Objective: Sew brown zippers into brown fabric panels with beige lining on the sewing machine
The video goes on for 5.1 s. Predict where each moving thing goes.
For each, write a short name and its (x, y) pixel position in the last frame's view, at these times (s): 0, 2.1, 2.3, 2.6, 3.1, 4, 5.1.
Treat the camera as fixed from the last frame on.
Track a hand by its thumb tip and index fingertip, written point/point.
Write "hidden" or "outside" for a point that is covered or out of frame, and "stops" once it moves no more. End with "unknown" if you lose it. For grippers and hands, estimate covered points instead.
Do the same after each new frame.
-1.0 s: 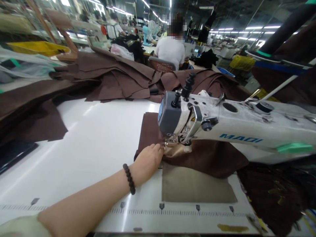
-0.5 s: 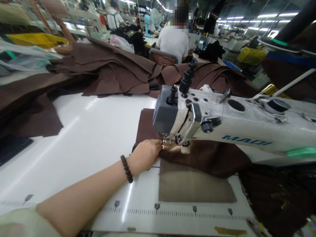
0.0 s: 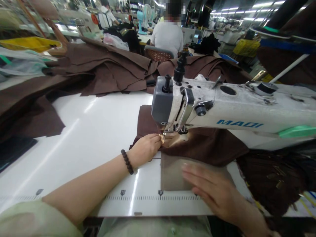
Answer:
brown fabric panel with zipper: (193, 144) (191, 145) (192, 141) (193, 142) (177, 151) (176, 152) (175, 148)
left hand: (161, 145)/(164, 143) (167, 147)/(164, 149) (163, 140)/(161, 142) (163, 140)/(161, 142) unknown

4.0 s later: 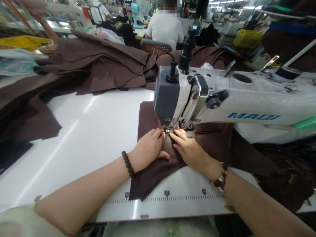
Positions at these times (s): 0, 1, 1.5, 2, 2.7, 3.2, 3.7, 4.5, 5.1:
brown fabric panel with zipper: (180, 150) (180, 146) (185, 146) (183, 145) (184, 146) (183, 145) (183, 144) (187, 156) (178, 179)
left hand: (169, 159)/(164, 137) (171, 159)/(165, 137) (171, 158)/(166, 137) (170, 158)/(166, 137) (170, 158)/(165, 136) (170, 157)/(165, 137) (170, 153)/(166, 134) (162, 141)/(164, 135) (168, 158)/(169, 144)
right hand: (176, 144)/(169, 134) (186, 151)/(178, 148) (263, 32)/(248, 50) (191, 164)/(184, 161) (172, 147)/(169, 134) (173, 147)/(170, 134) (171, 144)/(170, 133) (190, 154)/(179, 144) (175, 155)/(170, 143)

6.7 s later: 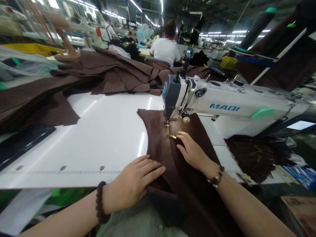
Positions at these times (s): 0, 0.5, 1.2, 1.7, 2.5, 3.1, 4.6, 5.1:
brown fabric panel with zipper: (182, 165) (188, 151) (183, 154) (172, 173) (177, 165) (176, 161) (173, 153) (167, 142)
left hand: (150, 181)/(167, 170) (181, 161)/(187, 165) (164, 179)/(162, 174) (164, 172)/(170, 153) (172, 181)/(171, 158) (172, 175)/(171, 154) (172, 162)/(169, 144) unknown
right hand: (179, 144)/(176, 137) (192, 182)/(178, 171) (187, 181)/(176, 176) (179, 211)/(170, 185) (174, 145)/(171, 137) (172, 141)/(170, 133) unknown

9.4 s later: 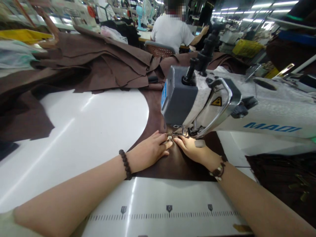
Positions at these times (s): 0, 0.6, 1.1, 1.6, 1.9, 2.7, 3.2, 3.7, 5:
brown fabric panel with zipper: (174, 145) (173, 144) (175, 145) (180, 158) (191, 171) (187, 165) (186, 165) (186, 165) (188, 159)
left hand: (169, 153)/(173, 145) (169, 151)/(173, 144) (168, 151)/(173, 144) (161, 142)/(163, 140) (169, 152)/(167, 146) (172, 162)/(172, 142) (172, 161)/(172, 144) (172, 161)/(173, 143) (172, 156)/(169, 139)
right hand: (175, 138)/(174, 141) (176, 136)/(173, 138) (175, 136)/(174, 139) (189, 155)/(192, 144) (187, 167)/(182, 157) (179, 152)/(173, 141) (178, 151)/(172, 140) (178, 150)/(172, 139) (177, 147)/(172, 136)

